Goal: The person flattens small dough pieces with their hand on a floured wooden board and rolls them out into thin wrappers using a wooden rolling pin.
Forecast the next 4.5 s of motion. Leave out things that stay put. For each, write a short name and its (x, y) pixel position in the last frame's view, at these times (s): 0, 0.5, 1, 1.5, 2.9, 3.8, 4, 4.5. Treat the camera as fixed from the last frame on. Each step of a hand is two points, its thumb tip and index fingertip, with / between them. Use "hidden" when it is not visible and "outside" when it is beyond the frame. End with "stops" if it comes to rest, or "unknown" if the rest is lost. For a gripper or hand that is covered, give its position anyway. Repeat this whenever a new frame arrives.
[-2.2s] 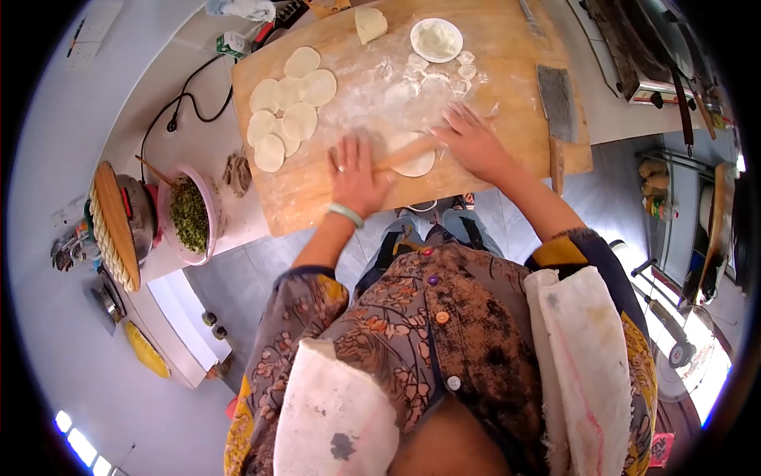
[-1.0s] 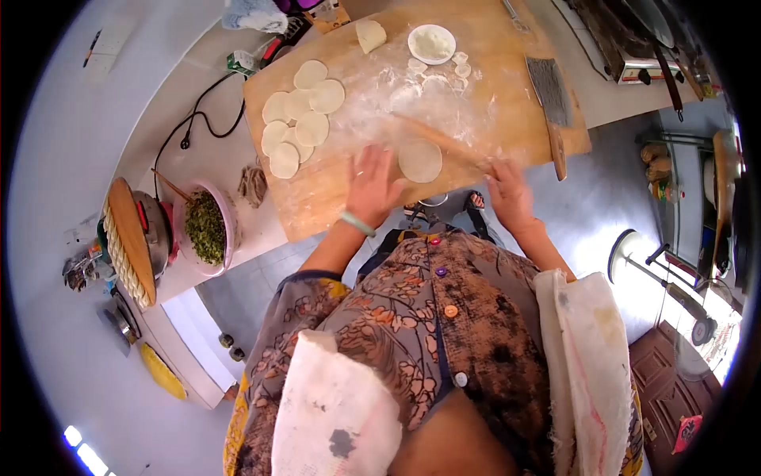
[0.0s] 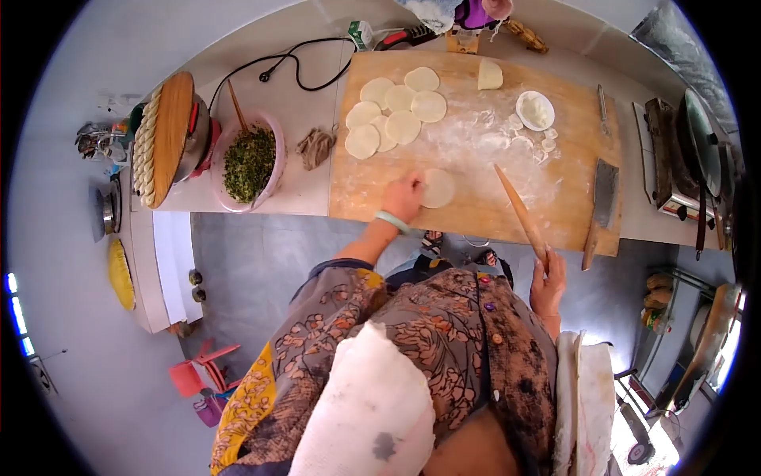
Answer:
wooden rolling pin: (523, 217) (540, 221) (577, 252) (582, 267) (576, 265) (567, 252) (567, 249) (561, 243)
round dough wrapper: (435, 188) (364, 157) stops
small dough piece: (548, 145) (548, 145) (548, 145) (531, 163) hidden hidden hidden hidden
left hand: (421, 184)/(421, 180) (354, 150)/(352, 138) (531, 178)/(539, 158) (529, 184)/(537, 162) (522, 191)/(542, 166) (528, 207)/(542, 176) (517, 209)/(533, 179) (517, 168)/(508, 130)
right hand: (540, 262)/(546, 246) (546, 271)/(555, 257) (563, 298)/(576, 287) (566, 311)/(578, 302) (565, 308)/(576, 298) (557, 300)/(570, 289) (558, 298)/(570, 287) (553, 293)/(564, 282)

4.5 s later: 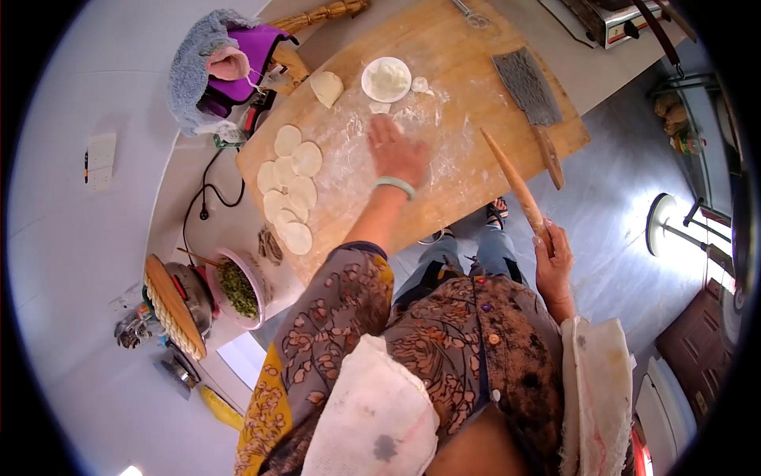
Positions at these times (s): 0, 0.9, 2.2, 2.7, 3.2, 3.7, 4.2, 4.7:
wooden rolling pin: (515, 182) (510, 179) (518, 194) (517, 193) (430, 185) (419, 168) (429, 182) (420, 180)
left hand: (421, 142)/(384, 116) (428, 157)/(395, 126) (411, 155)/(417, 133) (445, 174)/(450, 150) (398, 202)/(374, 168) (410, 191)/(375, 152) unknown
right hand: (538, 240)/(544, 221) (536, 236)/(540, 217) (540, 250)/(546, 231) (539, 248)/(543, 230) (487, 196)/(477, 180) (461, 165)/(450, 146) (477, 169)/(465, 154) (467, 175)/(454, 157)

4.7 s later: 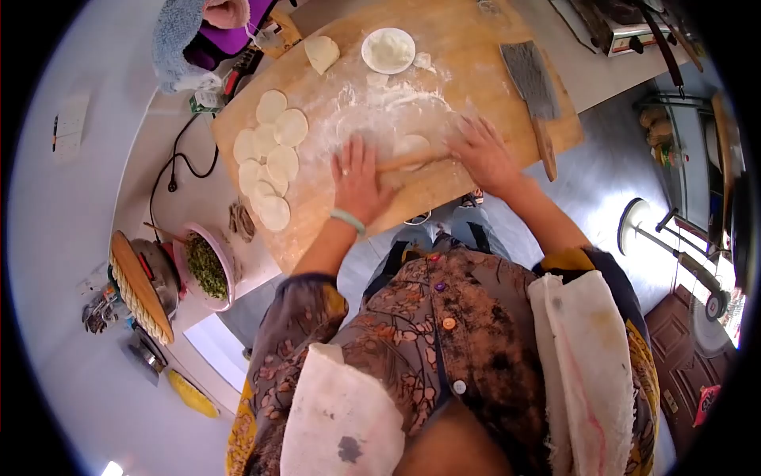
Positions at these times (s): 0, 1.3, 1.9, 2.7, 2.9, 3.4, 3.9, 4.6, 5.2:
wooden rolling pin: (413, 158) (405, 159) (406, 170) (410, 176) (411, 160) (408, 172) (411, 167) (472, 113) (472, 122)
small dough piece: (411, 151) (408, 156) (407, 160) (406, 158) (406, 163) (406, 162) (406, 165) (406, 167) (362, 152)
left hand: (396, 182)/(368, 141) (380, 174)/(357, 135) unknown
right hand: (462, 157)/(451, 138) (457, 162)/(447, 144) (464, 180)/(457, 163) (464, 181)/(455, 163) (464, 170)/(456, 154) (463, 167)/(449, 153) (461, 144)/(441, 133) (532, 149)/(530, 127) (531, 160)/(530, 140)

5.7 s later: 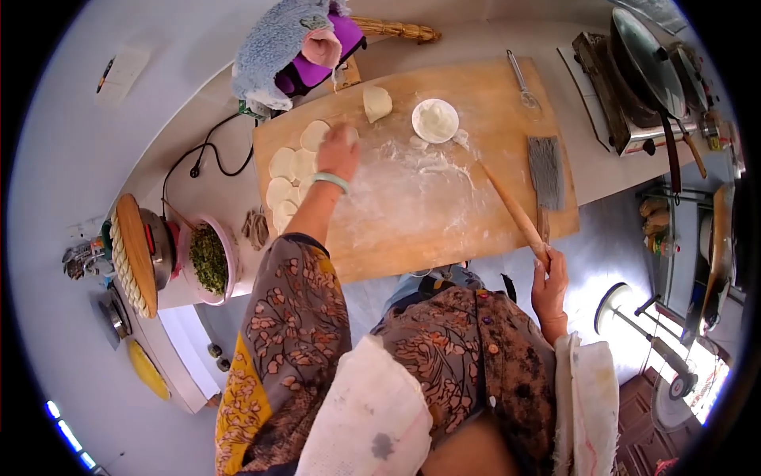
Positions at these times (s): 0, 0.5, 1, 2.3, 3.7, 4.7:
wooden rolling pin: (516, 212) (518, 222) (516, 224) (528, 222) (465, 211) (427, 212)
small dough piece: (419, 143) (418, 158) hidden hidden hidden (419, 210)
left hand: (357, 143)/(347, 125) (421, 165)/(414, 148) (423, 191)/(416, 159) (400, 162)/(396, 141) (431, 248)/(426, 205) (400, 236)/(379, 194)
right hand: (539, 261)/(545, 247) (538, 269)/(545, 256) (538, 271)/(543, 255) (548, 269)/(555, 255) (503, 253)/(505, 238) (475, 211)/(466, 193)

